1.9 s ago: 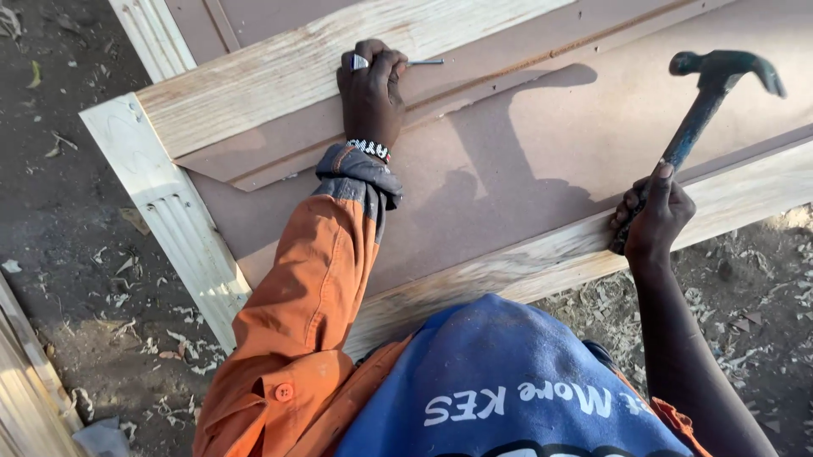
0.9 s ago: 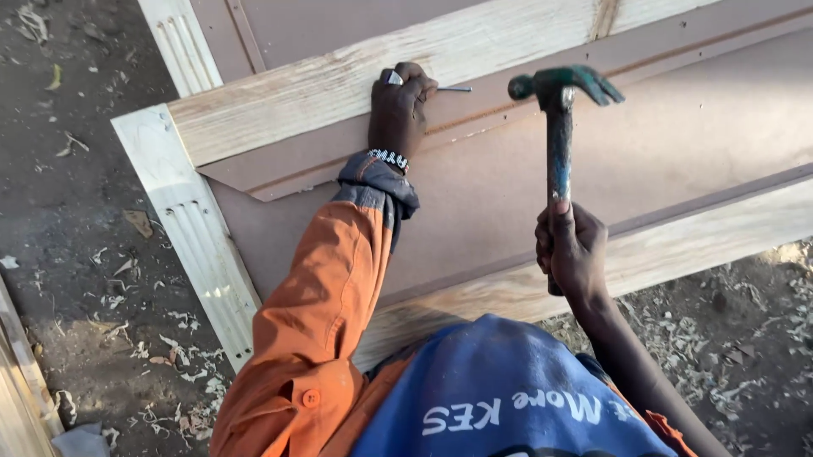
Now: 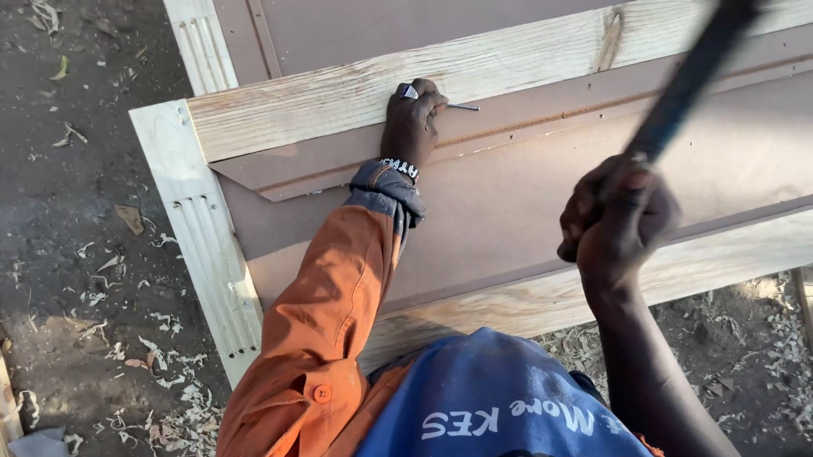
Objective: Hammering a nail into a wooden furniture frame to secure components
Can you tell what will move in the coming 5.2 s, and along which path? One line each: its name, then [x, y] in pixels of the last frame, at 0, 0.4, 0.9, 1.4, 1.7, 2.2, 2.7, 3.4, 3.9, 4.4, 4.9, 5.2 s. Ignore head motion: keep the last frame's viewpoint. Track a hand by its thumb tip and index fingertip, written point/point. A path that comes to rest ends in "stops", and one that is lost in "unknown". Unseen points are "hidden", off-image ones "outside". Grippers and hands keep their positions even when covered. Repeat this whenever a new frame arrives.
green claw hammer: [680, 95] [556, 199] [536, 243] [535, 237] [507, 228] [463, 201] [591, 233] [507, 251] [481, 205] [447, 177] [471, 231] [472, 233]
long steel nail: [461, 107] [465, 113] [408, 132] [397, 158] [394, 158] [397, 154] [403, 159] [378, 148] [378, 130] [378, 125] [381, 174] [275, 190]
left hand: [421, 117]/[444, 107] [433, 102]/[440, 104] [393, 127]/[393, 127] [382, 155]/[380, 152] [377, 154]/[378, 154] [374, 152]/[380, 153] [374, 150]/[382, 153] [358, 149]/[362, 150] [360, 131]/[360, 130] [357, 131]/[363, 128] [357, 172]/[363, 169] [252, 194]/[259, 192]
right hand: [639, 177]/[590, 195] [544, 224]/[539, 251] [535, 275]/[536, 299] [533, 269]/[527, 292] [512, 261]/[499, 285] [471, 233]/[476, 254] [540, 263]/[509, 252] [509, 283]/[515, 309] [490, 239]/[485, 269] [472, 193]/[476, 212] [477, 259]/[478, 293] [479, 263]/[482, 294]

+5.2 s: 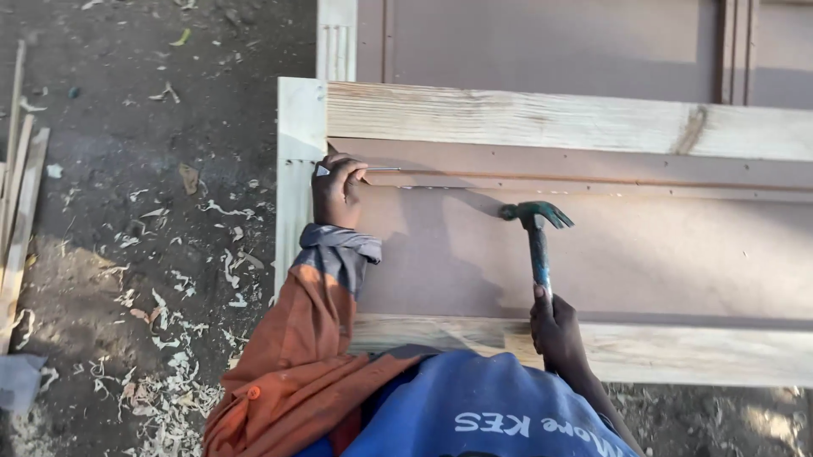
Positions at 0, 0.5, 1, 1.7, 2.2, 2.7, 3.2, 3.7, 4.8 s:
green claw hammer: [539, 256] [534, 254] [459, 218] [431, 162] [464, 224] [465, 240] [400, 148] [426, 187] [586, 345]
long steel nail: [384, 169] [357, 173] [363, 178] [366, 178] [364, 180] [333, 150] [338, 149] hidden hidden
left hand: [363, 167]/[370, 166] [330, 172]/[337, 170] [345, 175]/[343, 175] [343, 177]/[345, 175] [344, 181]/[351, 176] [306, 168]/[317, 155] [316, 159]/[323, 153] [311, 157]/[318, 156] [432, 269]/[430, 267]
right hand: [540, 285]/[534, 316] [533, 283]/[535, 318] [472, 251]/[471, 282] [446, 213]/[443, 247] [475, 254]/[478, 287] [473, 268]/[487, 297] [421, 196]/[421, 226] [442, 213]/[456, 237] [551, 376]/[551, 380]

